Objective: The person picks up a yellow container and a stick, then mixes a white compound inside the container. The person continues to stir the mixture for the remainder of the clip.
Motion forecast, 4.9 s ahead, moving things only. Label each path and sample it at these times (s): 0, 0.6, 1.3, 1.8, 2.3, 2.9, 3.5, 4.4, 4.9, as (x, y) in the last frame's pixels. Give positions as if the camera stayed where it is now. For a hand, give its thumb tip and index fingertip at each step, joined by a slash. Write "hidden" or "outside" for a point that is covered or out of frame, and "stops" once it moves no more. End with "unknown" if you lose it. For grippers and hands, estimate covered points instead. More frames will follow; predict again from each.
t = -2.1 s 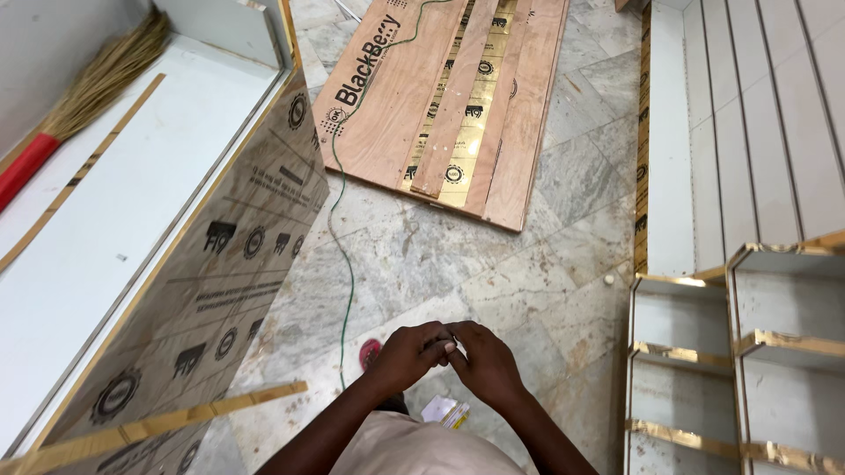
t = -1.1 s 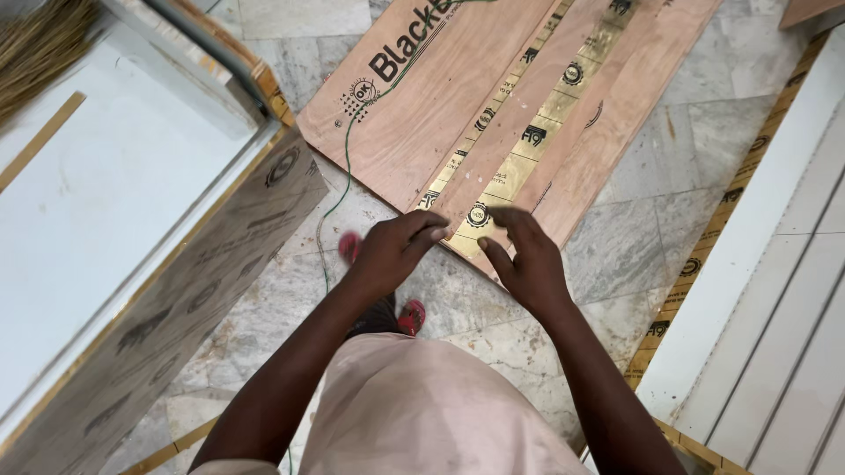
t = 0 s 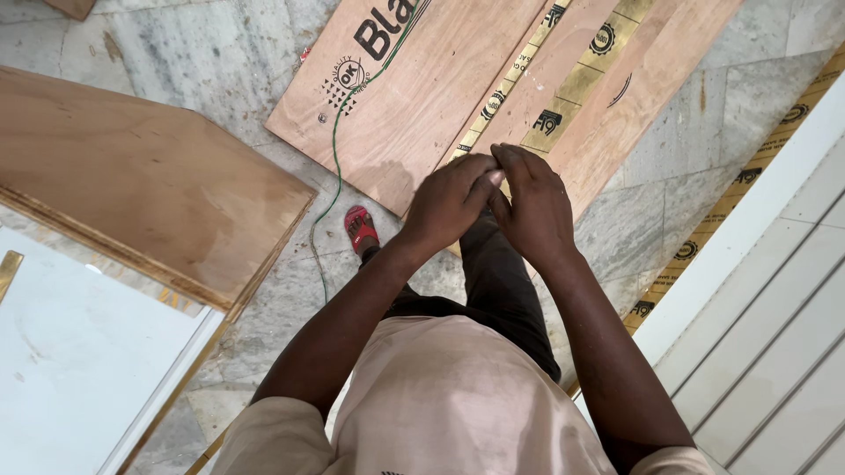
left hand: (498, 175)/(497, 168) (612, 109)/(606, 68) (634, 116)/(651, 71) outside unknown
right hand: (490, 189)/(496, 147) (616, 90)/(633, 45) (638, 85)/(639, 21) outside outside outside outside outside outside

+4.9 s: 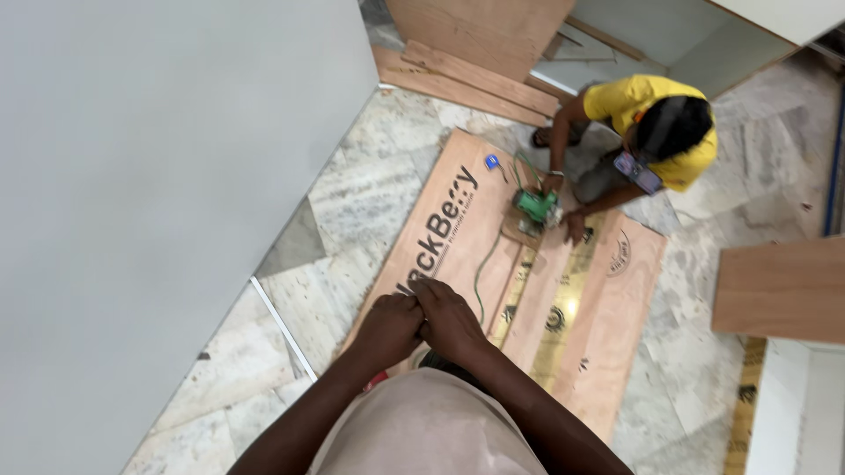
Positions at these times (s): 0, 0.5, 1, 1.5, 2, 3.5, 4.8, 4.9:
left hand: (420, 334)/(421, 320) (413, 146)/(411, 136) (390, 5)/(393, 17) outside outside outside outside outside
right hand: (425, 323)/(414, 281) (425, 151)/(428, 120) (391, 25)/outside outside outside outside outside outside

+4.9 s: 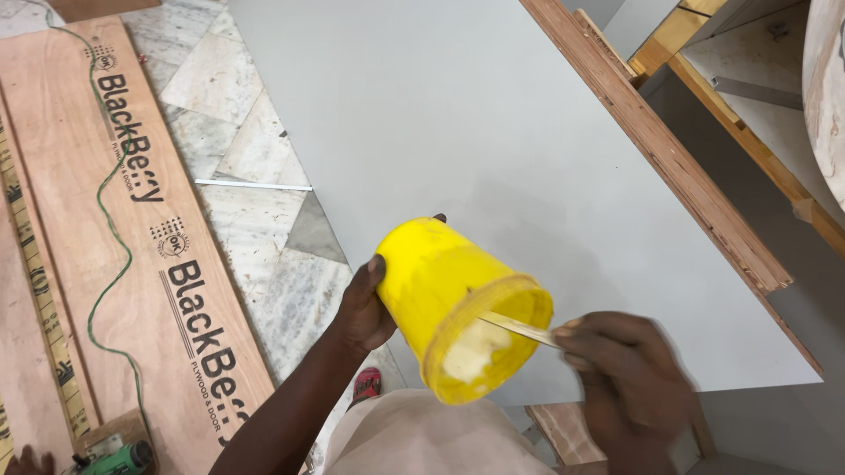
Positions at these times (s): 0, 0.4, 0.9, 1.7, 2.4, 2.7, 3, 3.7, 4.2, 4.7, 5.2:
yellow plastic container: (462, 309) (458, 317) (460, 334) (431, 351) (319, 287) (304, 269) (285, 264) (332, 266) (279, 260) (224, 260) (171, 207)
flat stirring stick: (526, 331) (515, 350) (495, 372) (444, 356) (374, 325) (386, 318) (353, 304) (349, 306) (328, 295) (307, 281) (248, 229)
left hand: (373, 252)/(433, 224) (365, 260)/(431, 235) (362, 279)/(423, 248) (329, 330)/(378, 296) (250, 278)/(303, 254) (239, 274)/(287, 241) (231, 274)/(280, 243) (273, 279)/(338, 258) (226, 272)/(291, 255) (175, 276)/(238, 260) (138, 244)/(205, 225)
right hand: (564, 343)/(567, 332) (610, 367)/(608, 357) (549, 392)/(557, 371) (485, 388)/(478, 366) (356, 281)/(335, 259) (315, 264)/(325, 255) (283, 263)/(279, 241) (322, 216)/(311, 202) (274, 202)/(275, 189) (230, 183)/(225, 180) (167, 149)/(153, 138)

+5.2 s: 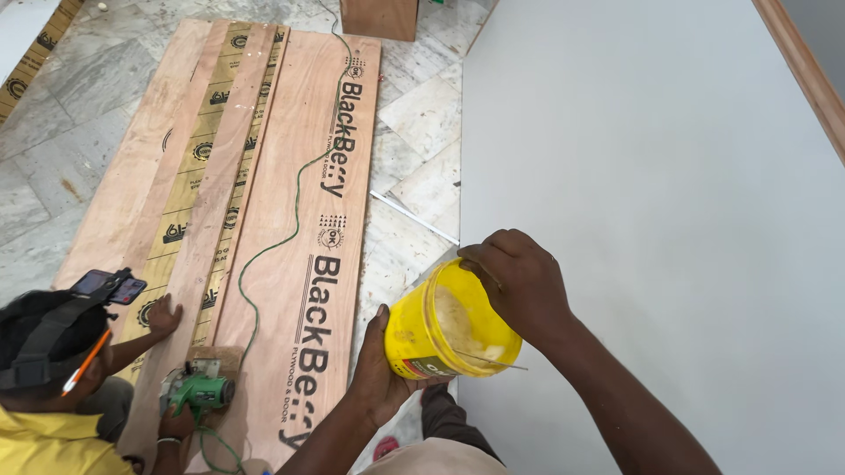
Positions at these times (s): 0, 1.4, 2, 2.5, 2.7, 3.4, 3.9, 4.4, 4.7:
yellow plastic container: (452, 323) (423, 48) outside outside outside outside outside outside outside
flat stirring stick: (488, 360) (456, 78) outside outside outside outside outside outside outside
left hand: (378, 307)/(430, 311) (374, 52)/(409, 65) outside outside outside outside outside outside outside
right hand: (470, 266)/(465, 253) outside outside outside outside outside outside outside outside

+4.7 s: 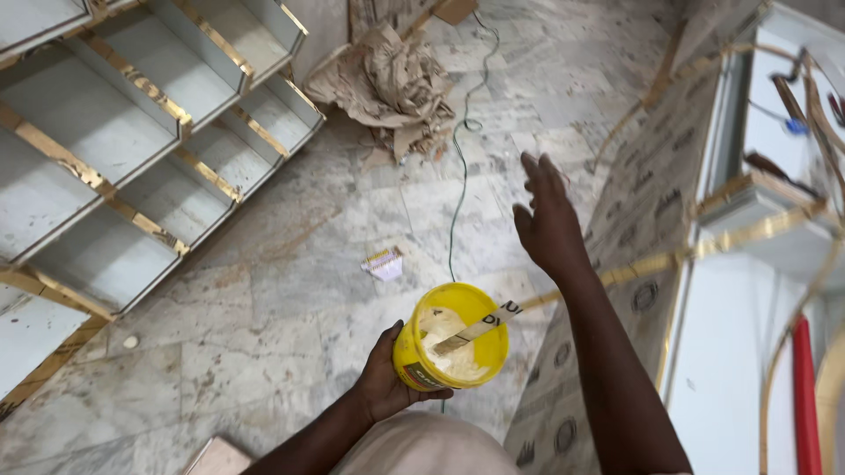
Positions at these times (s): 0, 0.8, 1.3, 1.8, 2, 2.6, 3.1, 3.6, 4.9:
yellow plastic container: (450, 338) (452, 63) (456, 0) outside outside outside outside outside outside
flat stirring stick: (478, 327) (465, 58) (473, 4) outside outside outside outside outside outside
left hand: (397, 324)/(443, 332) (418, 65)/(429, 67) (425, 4)/(437, 10) outside outside outside outside outside outside
right hand: (519, 213)/(523, 174) (460, 45)/(459, 29) outside outside outside outside outside outside outside

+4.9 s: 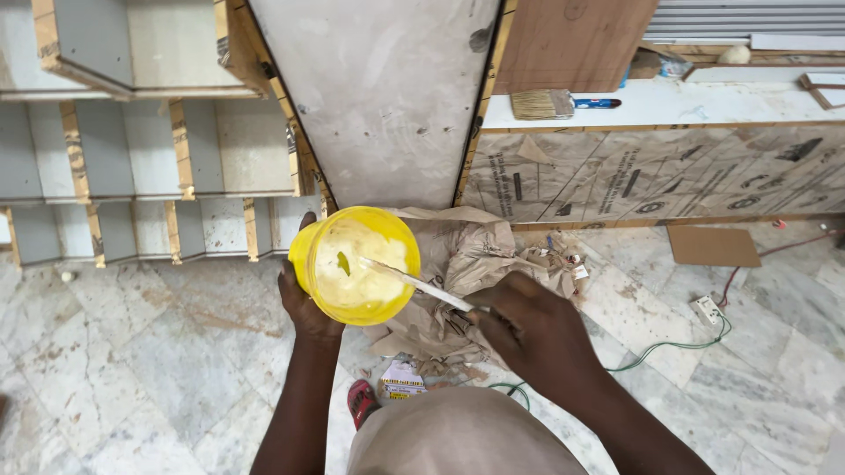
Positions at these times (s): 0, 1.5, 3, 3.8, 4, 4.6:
yellow plastic container: (357, 265) (380, 268) (461, 370) (469, 365) stops
flat stirring stick: (420, 285) (504, 274) stops
left hand: (286, 262)/(316, 219) (309, 280)/(346, 251) (411, 320)/(442, 318) (424, 308)/(454, 316) (424, 311)/(455, 319) (423, 318)/(452, 327)
right hand: (477, 322)/(477, 306) (580, 326)/(585, 326) (481, 445)/(478, 432) (492, 435)/(480, 425) (493, 433)/(480, 424) (481, 437)/(476, 424)

